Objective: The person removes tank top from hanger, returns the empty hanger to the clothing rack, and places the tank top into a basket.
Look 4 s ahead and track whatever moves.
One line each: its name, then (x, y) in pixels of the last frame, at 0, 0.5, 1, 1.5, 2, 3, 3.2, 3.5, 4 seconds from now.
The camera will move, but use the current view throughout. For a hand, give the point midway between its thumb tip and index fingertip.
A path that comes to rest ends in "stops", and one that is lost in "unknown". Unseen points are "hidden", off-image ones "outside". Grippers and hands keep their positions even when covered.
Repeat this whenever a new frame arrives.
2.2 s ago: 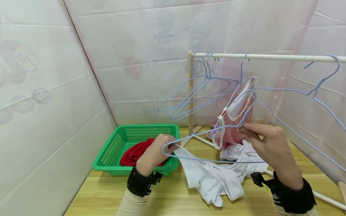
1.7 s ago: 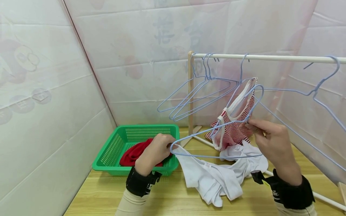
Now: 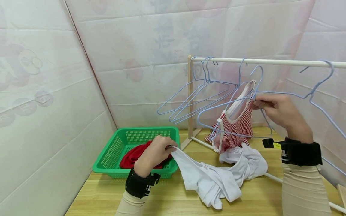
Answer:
light blue wire hanger: (242, 114) (247, 113) (247, 106) (250, 100) (247, 100) (248, 105) stops
white tank top: (220, 176) (219, 176) (219, 176) (219, 176) (218, 175) (216, 171) (215, 170) (214, 169) (210, 166)
left hand: (179, 151) (179, 151) (180, 151) (179, 151) (179, 148) (168, 139) (166, 137) (162, 136) (155, 133)
right hand: (260, 101) (265, 101) (265, 94) (266, 89) (266, 88) (265, 94) (266, 95) (270, 97) (270, 99)

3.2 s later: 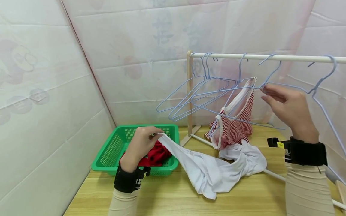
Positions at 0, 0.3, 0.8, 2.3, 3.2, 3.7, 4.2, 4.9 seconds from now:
light blue wire hanger: (250, 103) (252, 102) (251, 100) (261, 103) stops
white tank top: (215, 169) (215, 166) (211, 161) (204, 151) (192, 151) (191, 156) (193, 158) (197, 159)
left hand: (165, 136) (161, 134) (154, 131) (133, 126) (116, 123) (122, 128) (126, 131) (130, 135)
right hand: (268, 92) (271, 94) (271, 97) (249, 147) (250, 158) (251, 161) stops

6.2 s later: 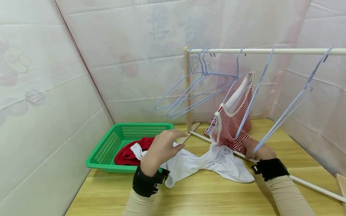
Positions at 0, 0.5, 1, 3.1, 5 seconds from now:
white tank top: (190, 161) (190, 161) (190, 161) (208, 164) (196, 158)
left hand: (189, 143) (208, 148) (213, 151) (213, 166) (203, 153)

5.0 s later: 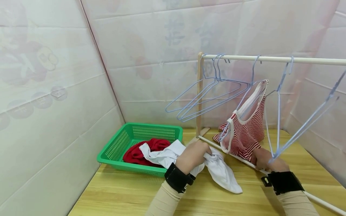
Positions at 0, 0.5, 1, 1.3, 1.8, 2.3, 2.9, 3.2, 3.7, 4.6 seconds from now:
white tank top: (208, 161) (204, 160) (199, 159) (195, 158) (189, 157) (181, 155) (175, 153) (171, 150) (164, 147) (155, 147)
left hand: (211, 158) (209, 154) (206, 150) (204, 146) (198, 142) (183, 139) (170, 136) (164, 134) (154, 133) (141, 136)

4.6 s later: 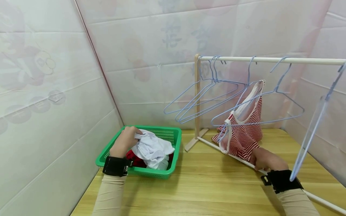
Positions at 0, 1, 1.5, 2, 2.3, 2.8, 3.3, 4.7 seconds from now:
white tank top: (153, 149) (145, 147) stops
left hand: (139, 138) (129, 137) (132, 140) (143, 136) (156, 139) (176, 156) (179, 168) (179, 170)

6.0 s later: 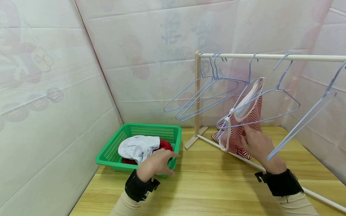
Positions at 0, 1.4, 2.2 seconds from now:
red and white striped tank top: (243, 122) (243, 122) (237, 127)
right hand: (247, 132) (252, 96) (248, 83)

